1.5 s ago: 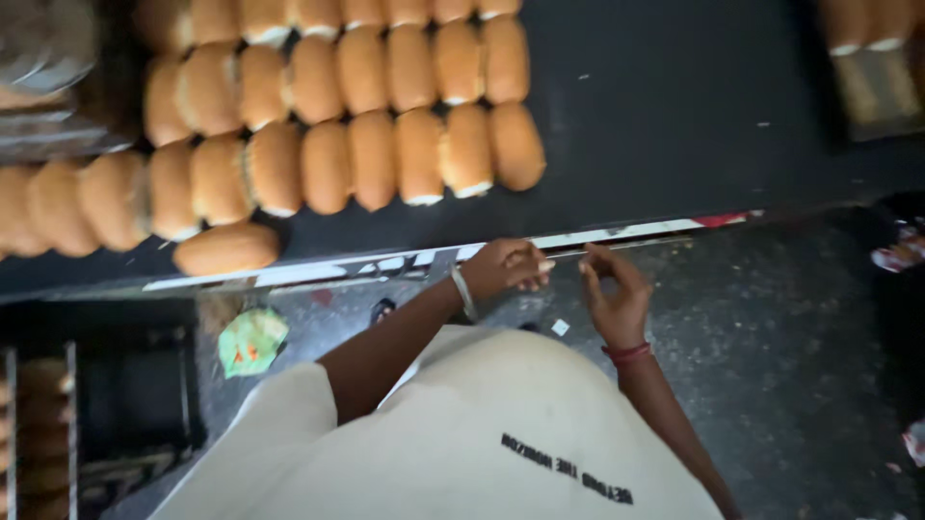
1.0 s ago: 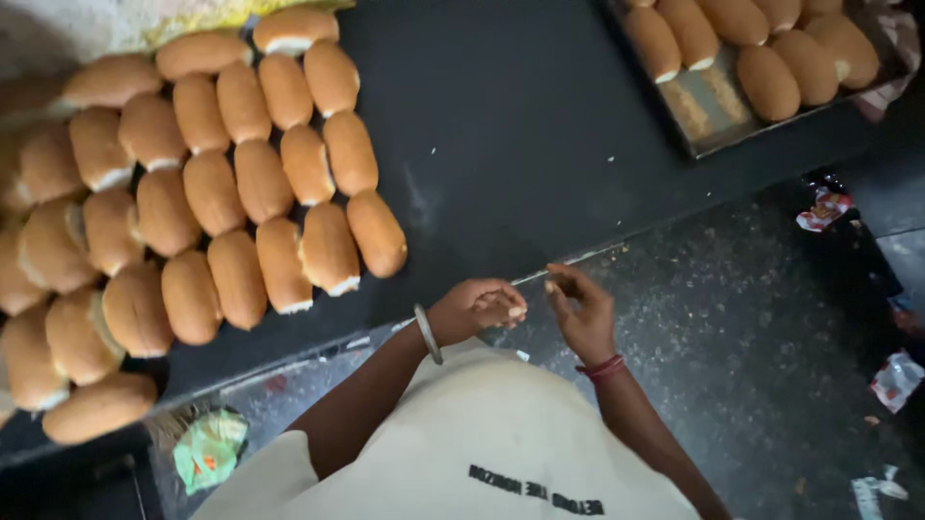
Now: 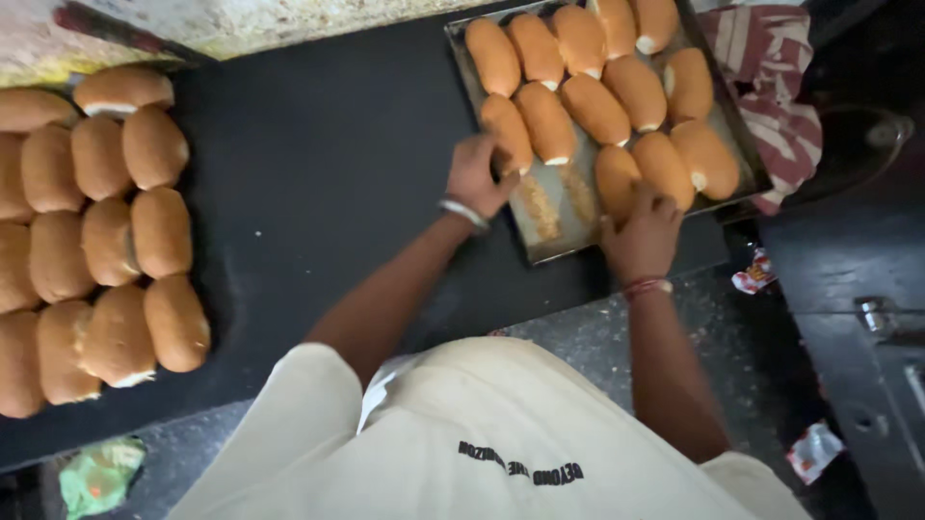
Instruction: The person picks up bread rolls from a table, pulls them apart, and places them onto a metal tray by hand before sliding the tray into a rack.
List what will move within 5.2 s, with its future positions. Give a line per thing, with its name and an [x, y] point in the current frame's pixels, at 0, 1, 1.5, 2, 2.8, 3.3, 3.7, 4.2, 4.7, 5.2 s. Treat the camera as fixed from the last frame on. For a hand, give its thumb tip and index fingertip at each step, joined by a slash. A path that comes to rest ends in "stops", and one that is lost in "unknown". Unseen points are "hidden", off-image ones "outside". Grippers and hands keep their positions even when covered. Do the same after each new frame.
oval bread roll: [506, 133] [256, 378] outside outside outside [4, 458] [189, 509] stops
oval bread roll: [619, 182] [376, 284] [122, 413] [100, 439] [125, 441] [155, 419] [193, 422] stops
left hand: [517, 175]/[506, 147] [340, 359]/[304, 301] [90, 417]/[54, 422] [156, 385]/[47, 417] [137, 430]/[61, 416] [153, 418]/[93, 395] [135, 429]/[56, 401] [355, 375]/[311, 331] [543, 314]/[530, 263] [672, 230]/[672, 166]
right hand: [603, 222]/[636, 181] [446, 282]/[442, 252] [226, 389]/[225, 350] [203, 421]/[185, 386] [204, 439]/[172, 412] [209, 430]/[183, 403] [221, 420]/[200, 391] [493, 283]/[496, 270] [663, 271]/[677, 258] [757, 255]/[805, 234]

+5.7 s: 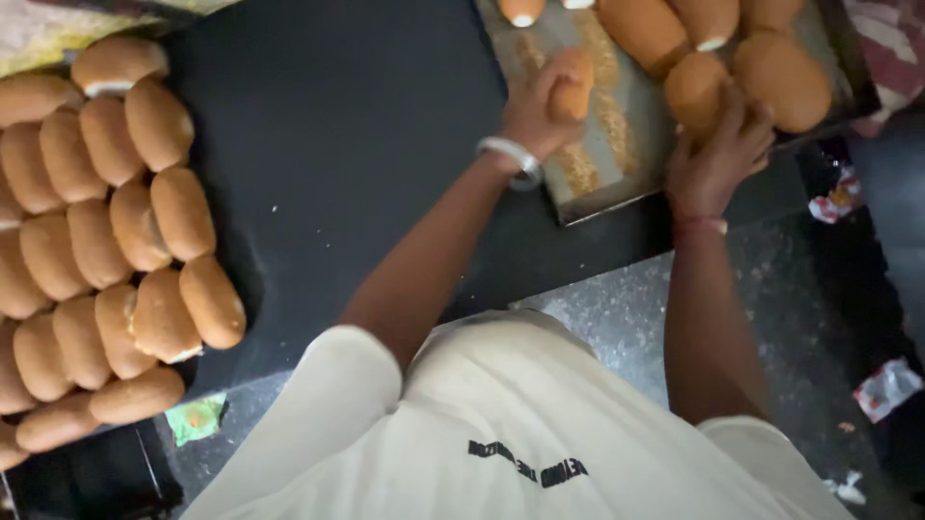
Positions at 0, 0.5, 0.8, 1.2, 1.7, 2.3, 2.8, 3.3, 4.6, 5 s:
oval bread roll: [569, 84] [373, 280] [303, 338] [306, 342] [315, 323] [205, 352] stops
oval bread roll: [699, 94] [402, 223] [343, 281] [369, 306] [372, 293] [334, 208] [257, 16] [233, 3] [188, 25] [188, 25]
oval bread roll: [782, 81] [782, 81] [782, 81] [782, 81] [782, 81] [782, 81] [782, 81] [782, 81] [782, 81] [742, 68]
left hand: [583, 129]/[571, 74] [378, 301]/[359, 274] [324, 361]/[290, 303] [324, 351]/[309, 317] [321, 341]/[309, 304] [313, 308]/[294, 286] [212, 290]/[190, 274] [207, 259]/[176, 241] [491, 234]/[478, 180] [610, 95]/[610, 28]
right hand: [690, 140]/[734, 87] [421, 240]/[413, 194] [370, 291]/[345, 245] [409, 309]/[384, 274] [414, 295]/[399, 257] [384, 207]/[385, 178] [312, 20]/outside [296, 8]/outside [725, 120]/[734, 100] [720, 96]/[782, 43]

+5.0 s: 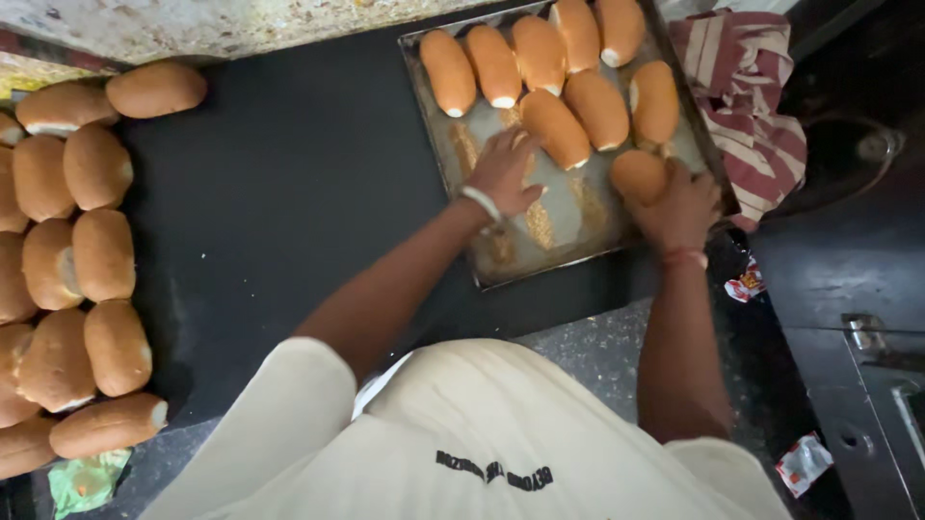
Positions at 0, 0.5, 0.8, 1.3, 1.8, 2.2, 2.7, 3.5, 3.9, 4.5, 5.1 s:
oval bread roll: [555, 129] [535, 155] [419, 244] [325, 244] [265, 199] [137, 158] [140, 165] [158, 181] stops
oval bread roll: [642, 178] [605, 205] [553, 223] [366, 246] [288, 204] [255, 159] [240, 151] [207, 166] stops
oval bread roll: [448, 71] [448, 71] [448, 71] [448, 71] [448, 71] [448, 71] [448, 71] [448, 71] [448, 71] [477, 81] [407, 178]
oval bread roll: [597, 108] [597, 108] [597, 108] [597, 108] [597, 108] [597, 108] [597, 108] [597, 108] [597, 108] [622, 109] [528, 195]
left hand: [540, 189]/[539, 136] [515, 159]/[550, 135] [392, 240]/[400, 208] [398, 286]/[339, 217] [332, 218]/[316, 195] [279, 196]/[236, 168] [266, 181]/[241, 141] [245, 161]/[236, 127] [387, 267]/[363, 216] [501, 134]/[484, 77] [441, 209]/[401, 162]
right hand: [628, 196]/[671, 161] [595, 227]/[630, 195] [558, 235]/[583, 203] [404, 246]/[415, 216] [361, 201]/[360, 165] [295, 144]/[320, 112] [310, 181]/[308, 124] [313, 231]/[304, 160] [426, 294]/[429, 240] [616, 132]/[648, 92] [557, 205]/[561, 173]

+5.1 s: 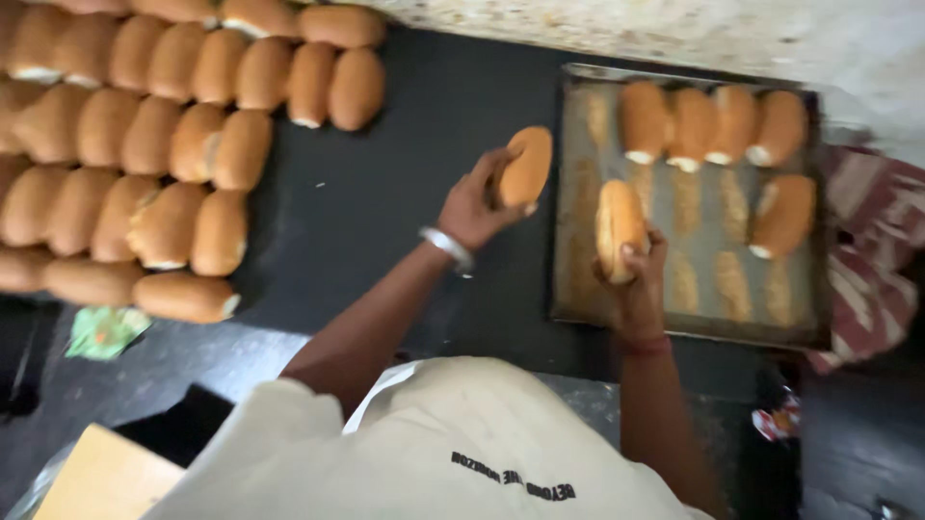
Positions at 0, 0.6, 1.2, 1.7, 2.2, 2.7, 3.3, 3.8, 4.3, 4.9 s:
oval bread roll: [525, 168] [361, 162] [358, 152] [361, 151] [371, 158] [370, 161] [360, 146] stops
oval bread roll: [620, 230] [431, 163] [420, 161] [428, 164] [437, 174] [421, 171] [405, 154] stops
oval bread roll: [782, 215] [782, 215] [782, 215] [782, 215] [782, 215] [782, 215] [782, 215] [782, 215] [817, 179] [522, 228]
left hand: [529, 211]/[511, 154] [396, 209]/[382, 154] [383, 209]/[376, 155] [384, 207]/[380, 155] [393, 208]/[390, 161] [390, 207]/[389, 163] [454, 249]/[445, 200] [588, 271]/[597, 228] [575, 280]/[573, 234] [494, 274]/[489, 238]
right hand: [635, 252]/[648, 226] [432, 190]/[471, 160] [411, 194]/[452, 151] [415, 191]/[456, 160] [464, 133]/[484, 104] [427, 182]/[453, 138] [537, 242]/[544, 222] [751, 245]/[772, 234] [779, 200]/[837, 193] [530, 243]/[558, 213]

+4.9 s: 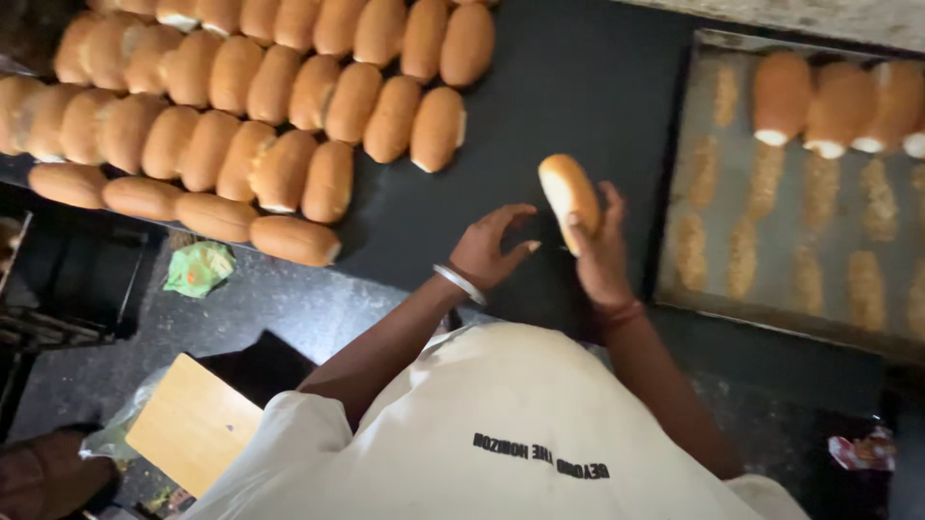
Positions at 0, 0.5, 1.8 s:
oval bread roll: [569, 201] [421, 227] [397, 235]
left hand: [533, 247]/[530, 209] [431, 269]/[418, 222] [502, 328]/[505, 283]
right hand: [574, 216]/[606, 184] [452, 261]/[464, 223] [570, 272]/[563, 256]

